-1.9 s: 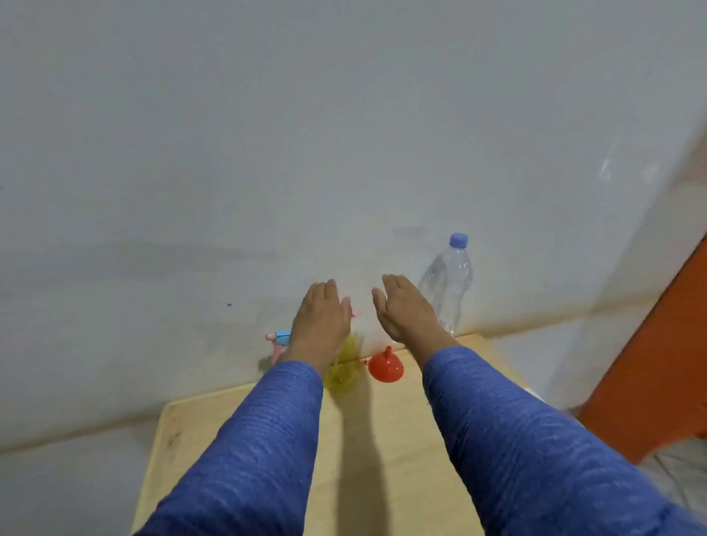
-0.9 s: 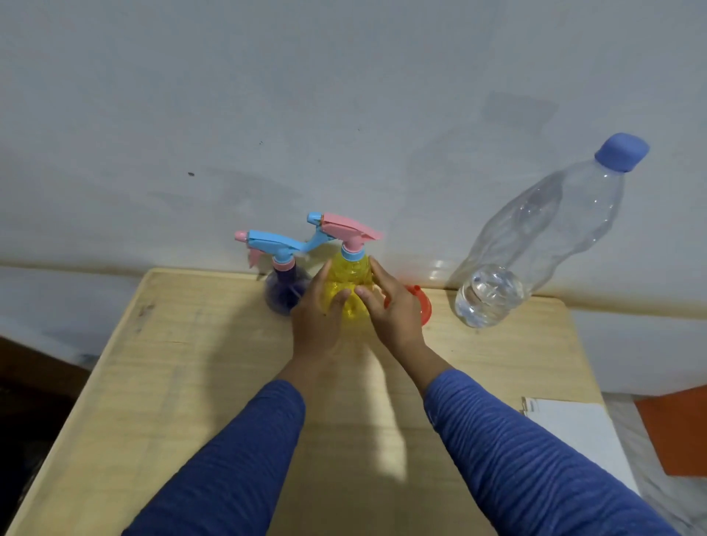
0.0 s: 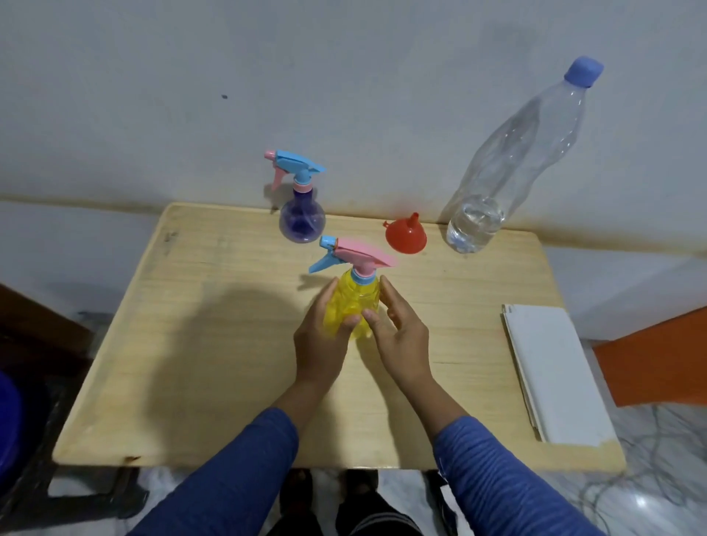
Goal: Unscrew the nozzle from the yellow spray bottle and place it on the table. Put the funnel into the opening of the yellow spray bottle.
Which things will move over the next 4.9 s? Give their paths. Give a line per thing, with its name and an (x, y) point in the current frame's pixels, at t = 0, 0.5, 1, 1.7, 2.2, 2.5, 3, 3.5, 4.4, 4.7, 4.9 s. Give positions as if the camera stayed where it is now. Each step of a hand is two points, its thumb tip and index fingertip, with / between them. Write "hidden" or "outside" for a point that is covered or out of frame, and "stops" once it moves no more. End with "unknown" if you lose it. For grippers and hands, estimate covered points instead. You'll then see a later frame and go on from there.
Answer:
pink spray nozzle with blue trigger: (359, 255) (360, 253) (376, 259) (381, 261) (383, 173) (348, 66) (366, 254) (380, 264) stops
red funnel: (407, 234) (407, 234) (407, 234) (407, 234) (407, 234) (407, 234) (407, 234) (407, 234) (402, 207) (382, 239) (369, 248)
left hand: (359, 312)/(334, 278) (369, 308)/(339, 283) (370, 306)/(342, 279) (370, 310)/(346, 280) (376, 308)/(350, 278) (377, 310)/(348, 281) (372, 310)/(349, 279) (376, 305)/(346, 281) (379, 307)/(348, 281) stops
right hand: (363, 311)/(383, 275) (345, 274)/(373, 222) (356, 276)/(358, 209) (372, 282)/(364, 215) (373, 203)/(387, 135) (351, 107)/(352, 35) (374, 268)/(370, 235) (398, 241)/(427, 221) (416, 218)/(420, 179) (403, 251)/(392, 223) (394, 265)/(378, 254)

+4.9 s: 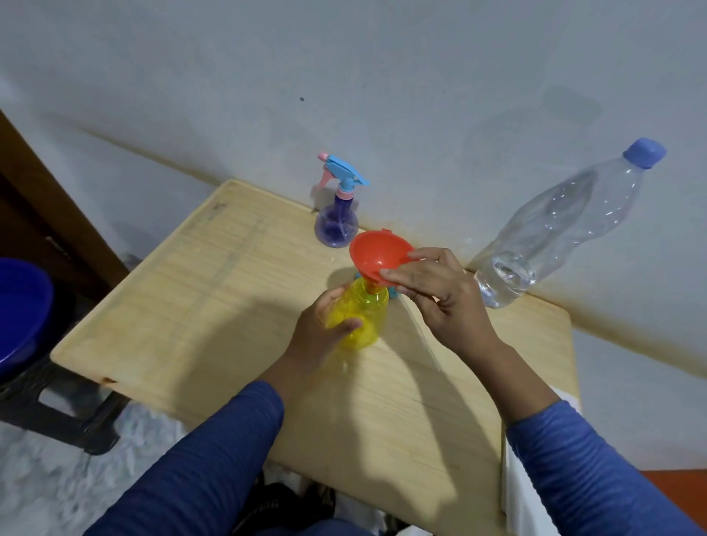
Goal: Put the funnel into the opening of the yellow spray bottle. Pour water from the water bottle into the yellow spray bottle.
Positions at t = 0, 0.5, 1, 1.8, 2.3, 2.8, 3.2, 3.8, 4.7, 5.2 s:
clear plastic water bottle: (563, 227) (563, 227) (563, 227) (563, 227) (540, 279) (538, 328) (543, 344) (545, 344) (553, 335) (548, 324)
blue bottle cap: (644, 152) (644, 152) (644, 152) (644, 152) (636, 203) (664, 256) (673, 271) (672, 268) (475, 433) (469, 432)
left hand: (369, 320)/(353, 290) (363, 322)/(342, 278) (339, 206)/(338, 211) (593, 188)/(601, 126) (604, 244)/(600, 197) (595, 301)/(605, 249) (611, 328)/(609, 263) (608, 327)/(611, 263) (584, 319)/(581, 258) (583, 313)/(558, 248)
right hand: (398, 279)/(386, 264) (425, 272)/(429, 231) (457, 221)/(472, 213) (625, 151)/(643, 128) (623, 184)/(639, 165) (624, 237)/(649, 224) (658, 260)/(659, 241) (661, 276)/(642, 242) (474, 422)/(515, 413) (520, 331)/(645, 282)

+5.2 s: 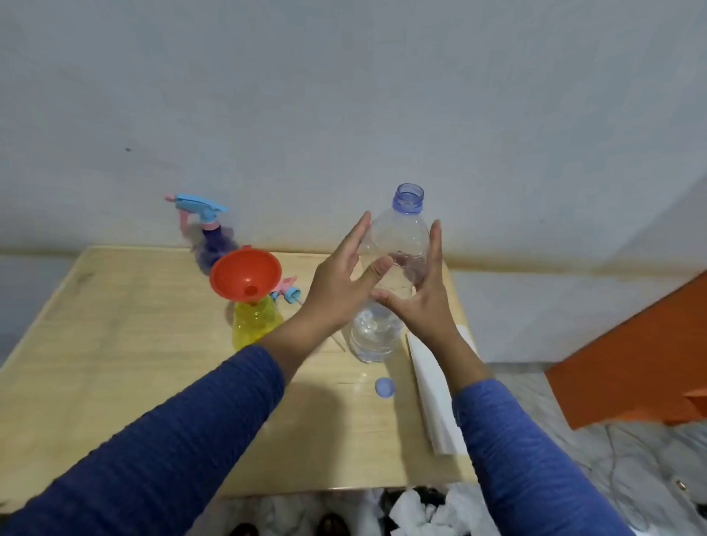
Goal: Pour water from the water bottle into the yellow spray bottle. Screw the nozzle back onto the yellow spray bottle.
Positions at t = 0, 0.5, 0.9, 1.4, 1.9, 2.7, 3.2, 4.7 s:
red funnel: (246, 274) (246, 274) (246, 274) (246, 274) (246, 274) (246, 274) (246, 274) (261, 273)
clear plastic water bottle: (390, 276) (360, 278) (387, 281) (378, 274) (376, 265) (376, 257) (380, 268) (418, 268)
left hand: (397, 259)/(373, 215) (277, 325)/(208, 313) (274, 322)/(227, 303) (273, 321)/(233, 306) (273, 321)/(235, 305) (273, 321)/(233, 304) (276, 320)/(236, 305) (272, 329)/(245, 310)
right hand: (367, 290)/(436, 221) (331, 293)/(329, 200) (353, 308)/(309, 229) (358, 302)/(300, 235) (365, 296)/(302, 233) (364, 290)/(299, 228) (346, 284)/(338, 197) (250, 301)/(263, 278)

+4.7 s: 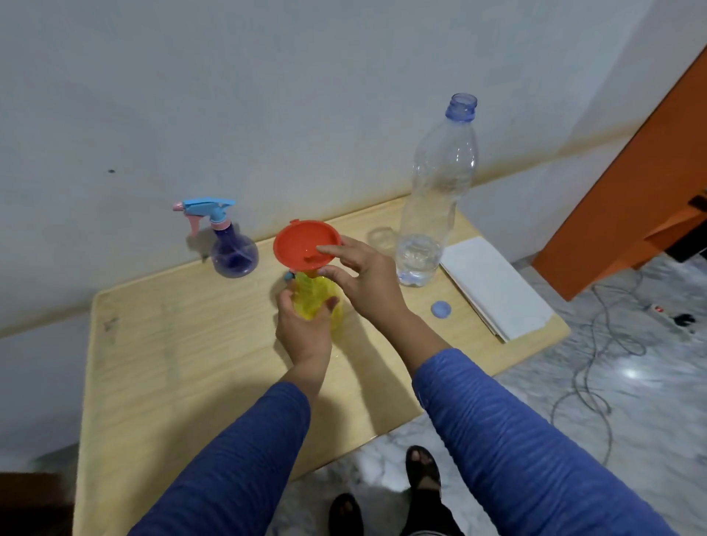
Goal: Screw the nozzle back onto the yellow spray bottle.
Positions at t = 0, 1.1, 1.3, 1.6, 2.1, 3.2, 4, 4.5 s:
pink spray nozzle with blue trigger: (289, 276) (289, 276) (289, 276) (289, 276) (289, 276) (289, 276) (281, 107) (285, 127)
red funnel: (307, 245) (306, 237) (305, 239) (304, 240) (315, 204) (331, 230) (332, 221) (332, 221)
right hand: (318, 269)/(319, 245) (319, 258)/(322, 233) (318, 259)/(321, 232) (318, 263)/(329, 238) (333, 212)/(343, 202) (319, 258)/(328, 248) (297, 141)/(305, 86) (300, 154)/(300, 103)

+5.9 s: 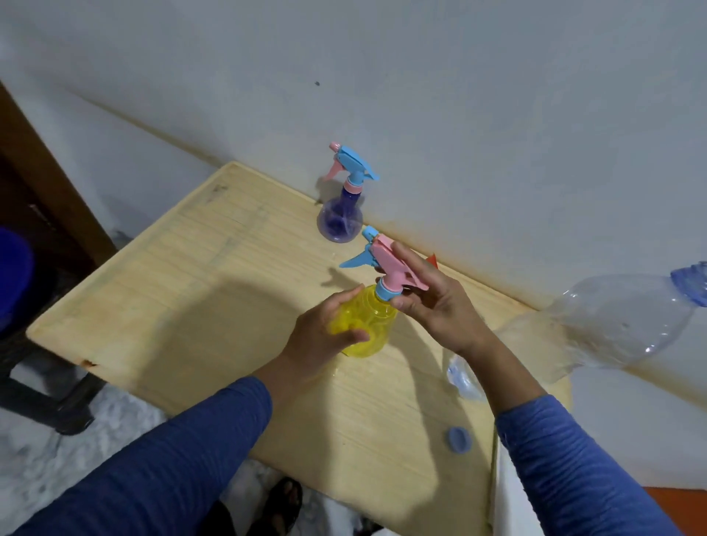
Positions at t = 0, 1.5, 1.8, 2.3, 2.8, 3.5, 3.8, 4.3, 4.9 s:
yellow spray bottle: (363, 322) (364, 323) (364, 322) (366, 322) (365, 323) (375, 334) (391, 325) (382, 370) (375, 343)
pink spray nozzle with blue trigger: (392, 264) (403, 272) (404, 274) (406, 272) (409, 273) (422, 272) (426, 218) (364, 268) (377, 247)
left hand: (376, 333)/(364, 286) (373, 334)/(368, 287) (373, 335)/(367, 288) (374, 335)/(365, 288) (374, 336)/(368, 288) (381, 346)/(371, 301) (312, 309)/(294, 288) (278, 326)/(241, 297) (278, 324)/(242, 296)
right hand: (390, 296)/(394, 242) (386, 301)/(393, 256) (379, 304)/(392, 253) (386, 295)/(393, 244) (388, 299)/(421, 244) (391, 266)/(430, 223) (401, 226)/(396, 210) (348, 260)/(337, 267) (361, 239)/(346, 247)

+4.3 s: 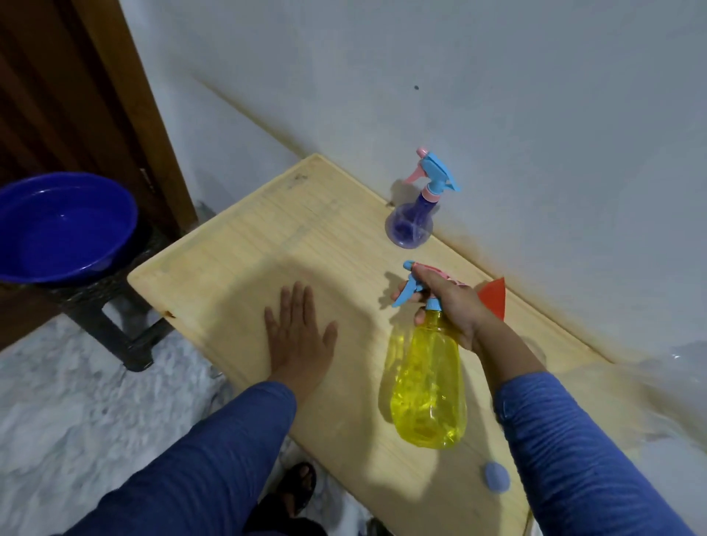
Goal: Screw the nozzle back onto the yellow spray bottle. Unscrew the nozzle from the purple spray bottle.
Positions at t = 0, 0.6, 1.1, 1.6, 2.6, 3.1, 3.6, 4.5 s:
yellow spray bottle: (429, 385) (427, 356) (403, 334) (418, 314) (465, 245) stops
pink spray nozzle with blue trigger: (431, 279) (452, 260) (450, 284) (466, 255) (505, 193) stops
purple spray bottle: (411, 222) (411, 222) (411, 222) (411, 222) (411, 222) (411, 222) (409, 220) (396, 316)
left hand: (333, 317)/(303, 283) (333, 316)/(305, 282) (404, 332)/(403, 297) (408, 309)/(415, 273) (460, 246)/(455, 219) (402, 229)/(400, 206) (401, 225)/(408, 200) (382, 323)/(395, 286)
right hand: (415, 267)/(401, 272) (434, 249)/(417, 254) (409, 308)/(428, 281) (423, 310)/(466, 289) (474, 244)/(499, 223) (419, 232)/(440, 225) (411, 228)/(432, 218) (395, 325)/(422, 312)

